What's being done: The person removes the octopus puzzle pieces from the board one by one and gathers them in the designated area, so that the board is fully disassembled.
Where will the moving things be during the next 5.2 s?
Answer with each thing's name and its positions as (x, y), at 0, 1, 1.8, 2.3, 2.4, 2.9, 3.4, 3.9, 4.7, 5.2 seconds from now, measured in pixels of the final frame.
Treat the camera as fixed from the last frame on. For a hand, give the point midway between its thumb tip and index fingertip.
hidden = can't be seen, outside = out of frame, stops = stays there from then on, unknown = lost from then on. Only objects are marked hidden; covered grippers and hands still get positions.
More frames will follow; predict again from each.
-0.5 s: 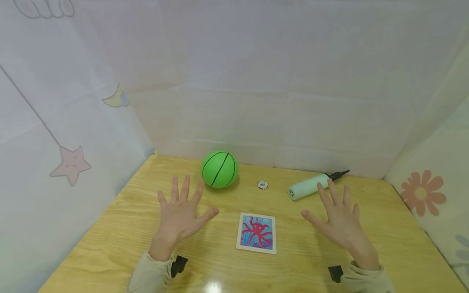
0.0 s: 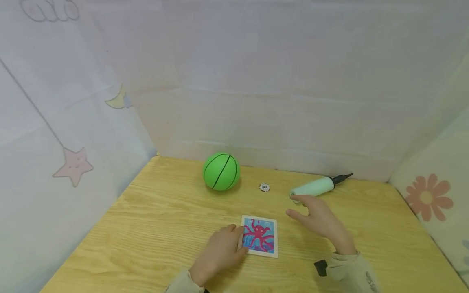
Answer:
left hand: (239, 238) (246, 243) stops
right hand: (282, 204) (256, 199) (241, 218) (241, 220) (241, 220) (241, 218) (242, 217) (242, 217) (241, 218) (246, 215)

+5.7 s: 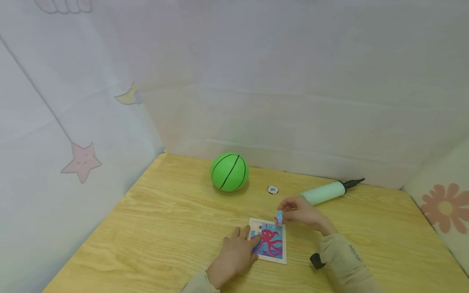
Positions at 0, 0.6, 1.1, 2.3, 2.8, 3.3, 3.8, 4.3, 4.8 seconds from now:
blue and pink puzzle piece: (279, 218) (302, 224) (302, 227) stops
right hand: (275, 213) (295, 220) (296, 222) (284, 217) (261, 220) (252, 222) (253, 225) stops

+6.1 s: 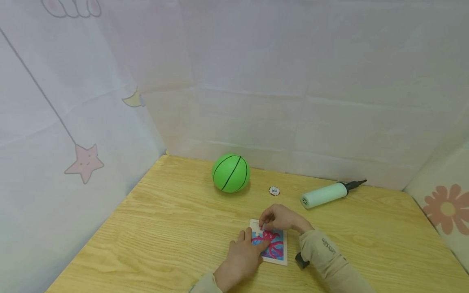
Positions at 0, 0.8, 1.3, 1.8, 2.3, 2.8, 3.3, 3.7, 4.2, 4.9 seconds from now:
blue and pink puzzle piece: (266, 229) (272, 226) (294, 223) (315, 227) (328, 234) (326, 233) (324, 233) (328, 234) stops
right hand: (256, 228) (263, 224) (285, 221) (306, 223) (317, 229) (316, 230) (315, 229) (307, 219) (277, 223) (267, 226)

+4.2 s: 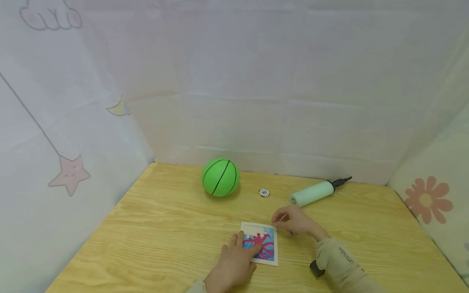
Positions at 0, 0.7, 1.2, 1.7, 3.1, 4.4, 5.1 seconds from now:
blue and pink puzzle piece: (269, 233) (269, 233) (269, 232) (269, 231) (270, 230) (309, 225) (338, 235)
right hand: (268, 223) (258, 227) (258, 228) (258, 228) (261, 228) (303, 220) (329, 229)

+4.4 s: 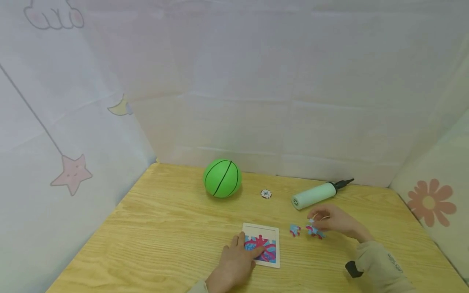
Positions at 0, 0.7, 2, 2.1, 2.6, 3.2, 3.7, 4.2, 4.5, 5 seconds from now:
blue and pink puzzle piece: (311, 226) (340, 237) (343, 240) stops
right hand: (305, 221) (332, 231) (334, 234) (332, 232) (293, 221) (249, 229) (244, 230) (241, 236) stops

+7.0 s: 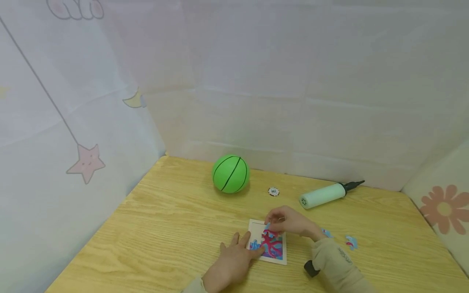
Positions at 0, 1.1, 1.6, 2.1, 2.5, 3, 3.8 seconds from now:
blue and pink puzzle piece: (272, 230) (303, 246) stops
left hand: (254, 254) (253, 254) (253, 254) (253, 254) (255, 255) (258, 264) (259, 266)
right hand: (261, 227) (294, 243) (292, 243) (291, 241) (277, 235) (260, 230) (260, 234)

